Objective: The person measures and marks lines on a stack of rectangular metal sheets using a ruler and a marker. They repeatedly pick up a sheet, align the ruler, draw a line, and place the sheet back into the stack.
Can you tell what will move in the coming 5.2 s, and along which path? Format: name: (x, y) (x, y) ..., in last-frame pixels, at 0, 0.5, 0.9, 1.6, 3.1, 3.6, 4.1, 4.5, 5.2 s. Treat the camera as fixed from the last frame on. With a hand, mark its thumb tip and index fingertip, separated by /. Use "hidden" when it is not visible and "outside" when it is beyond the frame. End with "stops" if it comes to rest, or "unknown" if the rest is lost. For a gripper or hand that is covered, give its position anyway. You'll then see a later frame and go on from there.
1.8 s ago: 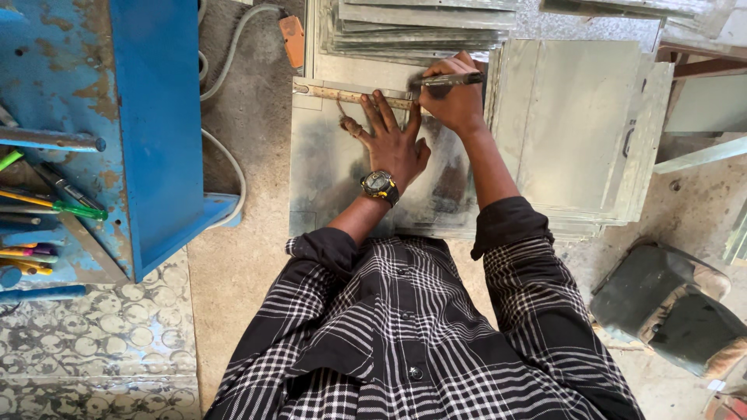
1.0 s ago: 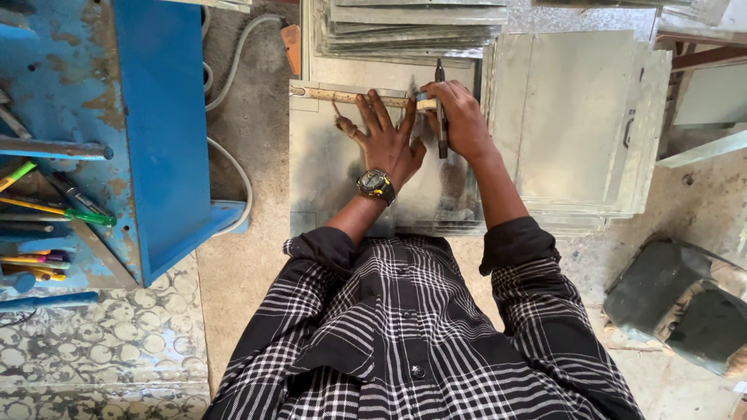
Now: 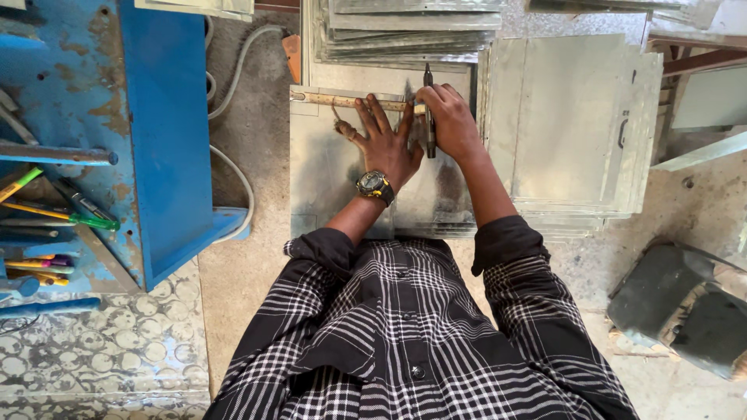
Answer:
black marker pen: (430, 111) (436, 127) (423, 210) (430, 225) (434, 194) stops
small tape measure: (417, 107) (415, 120) (405, 206) (412, 219) (398, 212) stops
left hand: (415, 146)/(409, 101) (409, 150)/(405, 111) (407, 231)/(396, 199) (411, 243)/(403, 213) (421, 251)/(409, 211) (394, 244)/(411, 208) (396, 242)/(409, 206) (401, 244)/(409, 206) (401, 246)/(410, 208)
right hand: (431, 112)/(421, 98) (415, 128)/(425, 115) (409, 214)/(410, 200) (415, 227)/(416, 213) (417, 210)/(416, 199) stops

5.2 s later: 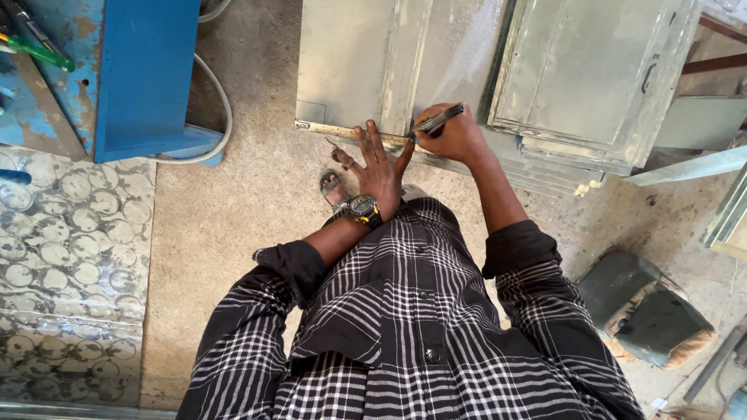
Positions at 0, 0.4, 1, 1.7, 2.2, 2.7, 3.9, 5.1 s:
black marker pen: (438, 119) (436, 119) (436, 122) (439, 123) (436, 123) (442, 143) (525, 77) (477, 128)
small tape measure: (396, 139) (395, 139) (397, 138) (398, 138) (398, 138) (422, 140) (496, 64) (459, 99)
rectangular metal sheet: (362, 56) (362, 56) (362, 56) (362, 56) (362, 56) (362, 56) outside outside
left hand: (392, 181)/(411, 137) (385, 174)/(410, 136) (394, 176)/(411, 133) (395, 177)/(412, 133) (396, 180)/(411, 134) (386, 170)/(414, 130) (170, 42)/(175, 64) outside
right hand: (419, 135)/(419, 126) (418, 135)/(418, 127) (419, 135)/(418, 125) (420, 134)/(420, 124) (418, 132)/(418, 123) (421, 157)/(424, 132) (487, 76)/(512, 56) (452, 104)/(477, 96)

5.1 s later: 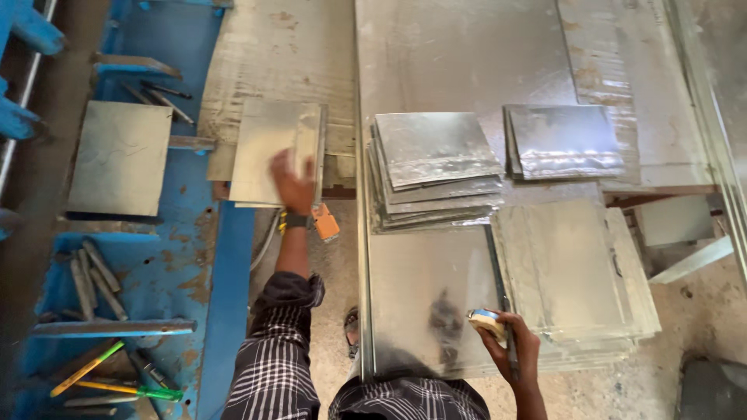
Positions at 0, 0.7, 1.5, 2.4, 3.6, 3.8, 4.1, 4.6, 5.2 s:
black marker pen: (511, 344) (542, 348) (542, 347) (505, 344) (452, 332) (470, 309) (467, 281) stops
small tape measure: (486, 322) (520, 332) (518, 339) (480, 337) (439, 318) (452, 292) (451, 268) stops
rectangular metal sheet: (437, 148) (440, 142) (397, 298) (413, 304) (396, 327) stops
left hand: (312, 152)/(288, 142) (413, 169)/(406, 170) (434, 329)/(426, 330) (384, 320)/(349, 302) (384, 293)/(389, 300) (341, 252)/(343, 261) (345, 250)/(340, 260) (356, 258)/(346, 264) (369, 262)/(355, 264)
right hand: (481, 328)/(499, 317) (513, 337)/(533, 330) (514, 348)/(531, 335) (474, 344)/(490, 331) (446, 331)/(441, 323) (467, 305)/(454, 300) (468, 277)/(456, 271) stops

